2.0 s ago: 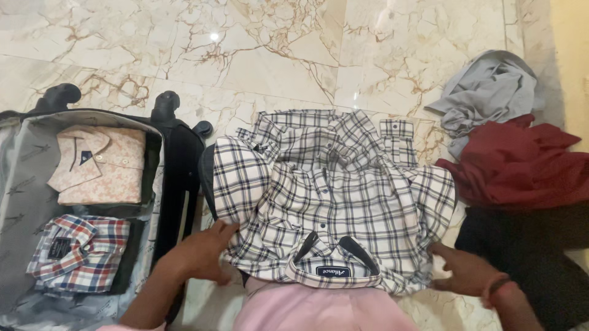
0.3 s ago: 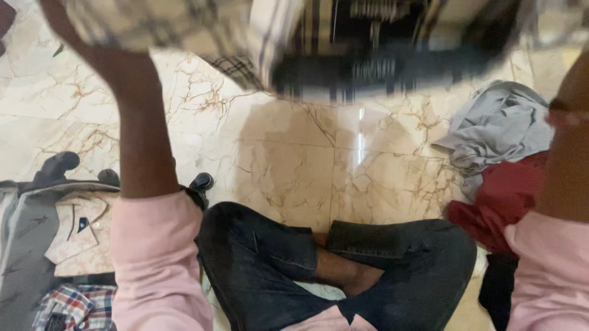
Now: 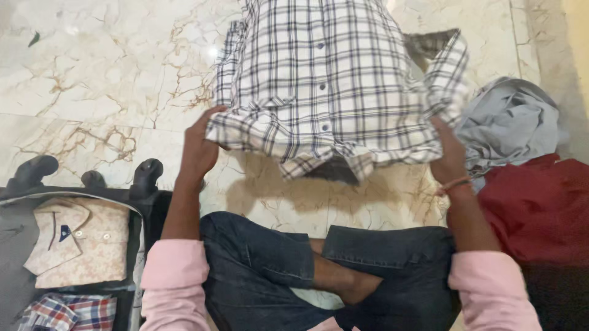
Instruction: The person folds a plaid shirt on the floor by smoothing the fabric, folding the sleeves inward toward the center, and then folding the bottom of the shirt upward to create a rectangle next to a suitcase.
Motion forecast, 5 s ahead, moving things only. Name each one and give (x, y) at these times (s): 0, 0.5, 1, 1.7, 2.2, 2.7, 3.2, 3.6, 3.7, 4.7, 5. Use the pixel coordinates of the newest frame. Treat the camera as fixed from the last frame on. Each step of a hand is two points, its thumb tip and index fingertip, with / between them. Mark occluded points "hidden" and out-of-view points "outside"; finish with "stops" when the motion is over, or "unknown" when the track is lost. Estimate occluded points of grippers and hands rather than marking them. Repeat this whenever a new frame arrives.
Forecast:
white and black plaid shirt: (320, 81) (320, 87) (311, 89) (188, 252) (318, 121) (335, 121) (330, 124) (328, 125) (327, 126) (323, 123) (325, 119)
left hand: (221, 129)/(226, 108) (237, 160)/(240, 153) (215, 141)/(224, 130) (111, 133)/(119, 132) unknown
right hand: (427, 140)/(432, 118) (399, 171)/(397, 161) (382, 164)/(382, 160) (360, 317)/(339, 309) (471, 110)/(468, 121) (443, 163)/(453, 159) (440, 171)/(445, 169) (441, 157)/(450, 145) (398, 179)/(401, 168) (373, 208)/(374, 204) (370, 210)/(373, 198)

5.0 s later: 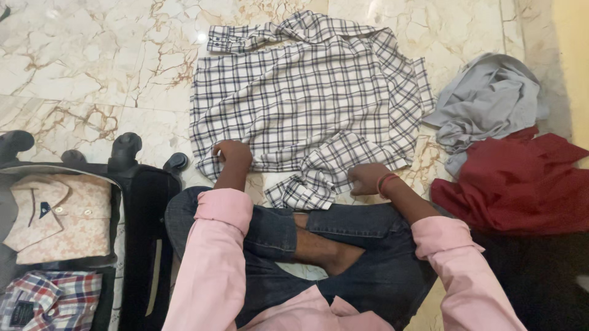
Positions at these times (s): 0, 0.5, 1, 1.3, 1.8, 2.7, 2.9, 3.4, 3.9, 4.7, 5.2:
white and black plaid shirt: (308, 103) (306, 98) (300, 137) (292, 178) (302, 81) (316, 78) (315, 75) (307, 94) (299, 109) (310, 109) (309, 106)
left hand: (242, 155)/(233, 156) (227, 130)/(228, 125) (160, 157)/(164, 156) (107, 175)/(103, 171) outside (213, 133)/(213, 128) (217, 135)/(211, 132) (211, 144)/(202, 157) (208, 171)/(193, 169) (200, 78)/(180, 62) (203, 66)/(199, 65)
right hand: (353, 193)/(356, 182) (364, 152)/(364, 152) (426, 241)/(422, 211) (480, 186)/(486, 178) outside (402, 148)/(402, 141) (413, 140)/(414, 138) (425, 171)/(421, 171) (401, 192)/(399, 185) (381, 172)/(381, 161) (379, 173)/(377, 163)

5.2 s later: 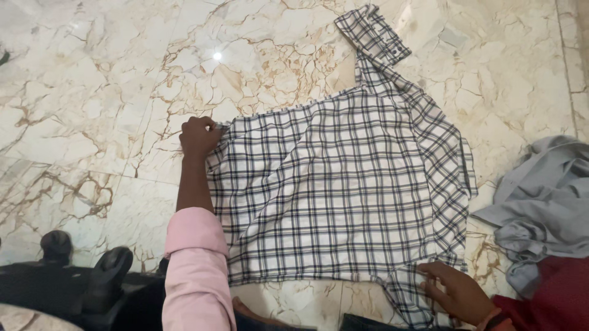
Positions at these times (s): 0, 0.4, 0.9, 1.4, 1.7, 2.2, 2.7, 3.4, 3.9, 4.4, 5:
white and black plaid shirt: (341, 191) (354, 209) (354, 198) (352, 197) (353, 195) (352, 199) (354, 194) (351, 201) (342, 193) (336, 187) (330, 181)
left hand: (218, 131)/(214, 130) (321, 223)/(329, 199) (230, 208)/(231, 185) (205, 216)/(200, 205) (215, 238)/(207, 224) (279, 212)/(292, 188) (271, 200)/(267, 200) (281, 232)/(282, 223) (313, 219)/(312, 214) unknown
right hand: (424, 286)/(420, 266) (425, 286)/(422, 268) (428, 287)/(426, 271) (431, 285)/(428, 270) (432, 283)/(428, 267) (431, 284)/(427, 270) (430, 285)/(427, 270) (432, 284)/(428, 270) (427, 288)/(422, 272) (426, 287)/(422, 272) (434, 285)/(433, 268)

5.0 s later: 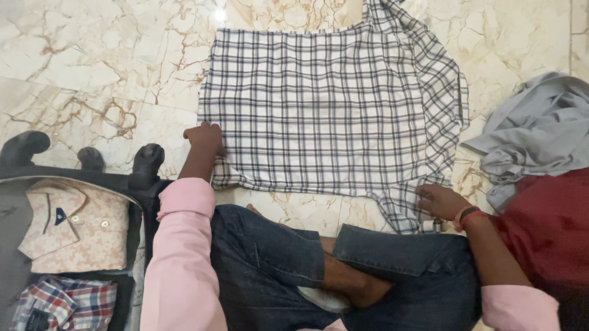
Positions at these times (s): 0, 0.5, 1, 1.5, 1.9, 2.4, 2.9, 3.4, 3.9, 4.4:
white and black plaid shirt: (331, 112) (332, 112) (330, 112) (333, 111) (319, 108) (322, 107) (320, 106) (319, 113) (322, 116) (327, 112)
left hand: (223, 155)/(212, 130) (215, 159)/(204, 122) (212, 148)/(200, 125) (229, 124)/(214, 110) (257, 62)/(260, 57) (264, 56)/(262, 38) (300, 77)/(285, 55) (257, 71)/(234, 58) (286, 63)/(268, 44) (308, 94)/(292, 76)
right hand: (418, 200)/(419, 189) (429, 122)/(441, 106) (444, 105)/(459, 106) (424, 96)/(438, 88) (348, 56)/(352, 48) (341, 48)/(347, 33) (311, 78)/(319, 55) (366, 74)/(384, 59) (348, 67)/(359, 50) (317, 89)/(325, 77)

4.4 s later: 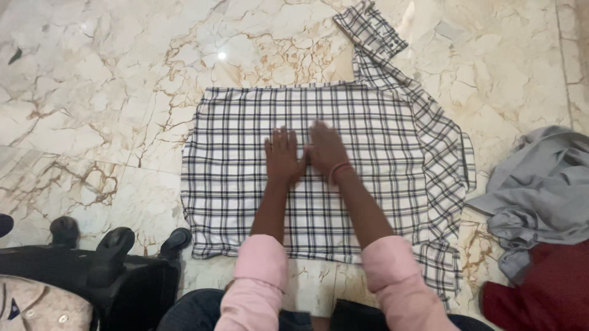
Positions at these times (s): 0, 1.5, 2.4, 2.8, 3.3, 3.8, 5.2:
left hand: (302, 151)/(285, 130) (276, 168)/(251, 151) (297, 184)/(280, 165) (308, 201)/(290, 176) (297, 208)/(267, 179) (301, 225)/(264, 193) (210, 251)/(210, 228)
right hand: (312, 147)/(321, 132) (366, 168)/(385, 150) (337, 176)/(352, 156) (313, 194)/(324, 172) (364, 190)/(380, 170) (380, 200)/(399, 182) (403, 270)/(411, 241)

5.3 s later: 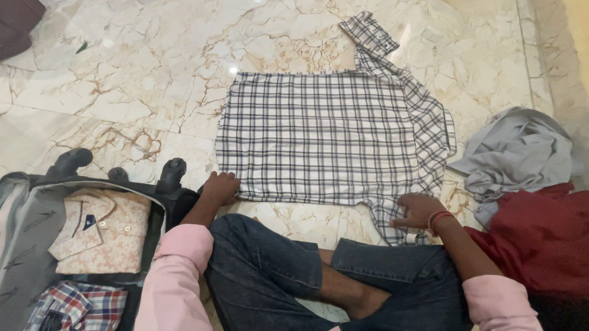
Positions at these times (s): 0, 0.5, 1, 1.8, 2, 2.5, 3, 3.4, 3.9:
white and black plaid shirt: (331, 138) (332, 139) (329, 134) (331, 137) (331, 144) (333, 153) (332, 140) (324, 129) (330, 120)
left hand: (235, 200)/(236, 186) (231, 194)/(231, 190) (222, 178)/(223, 174) (223, 190)/(224, 186) (224, 196)/(224, 189) (222, 196)/(224, 190) (223, 165)/(223, 161) (222, 133)/(221, 132) (229, 118)/(227, 115)
right hand: (393, 223)/(401, 204) (406, 213)/(406, 209) (410, 201)/(410, 197) (419, 212)/(408, 193) (416, 226)/(403, 211) (421, 224)/(411, 216) (439, 183)/(440, 177) (429, 131)/(429, 121) (385, 121)/(407, 99)

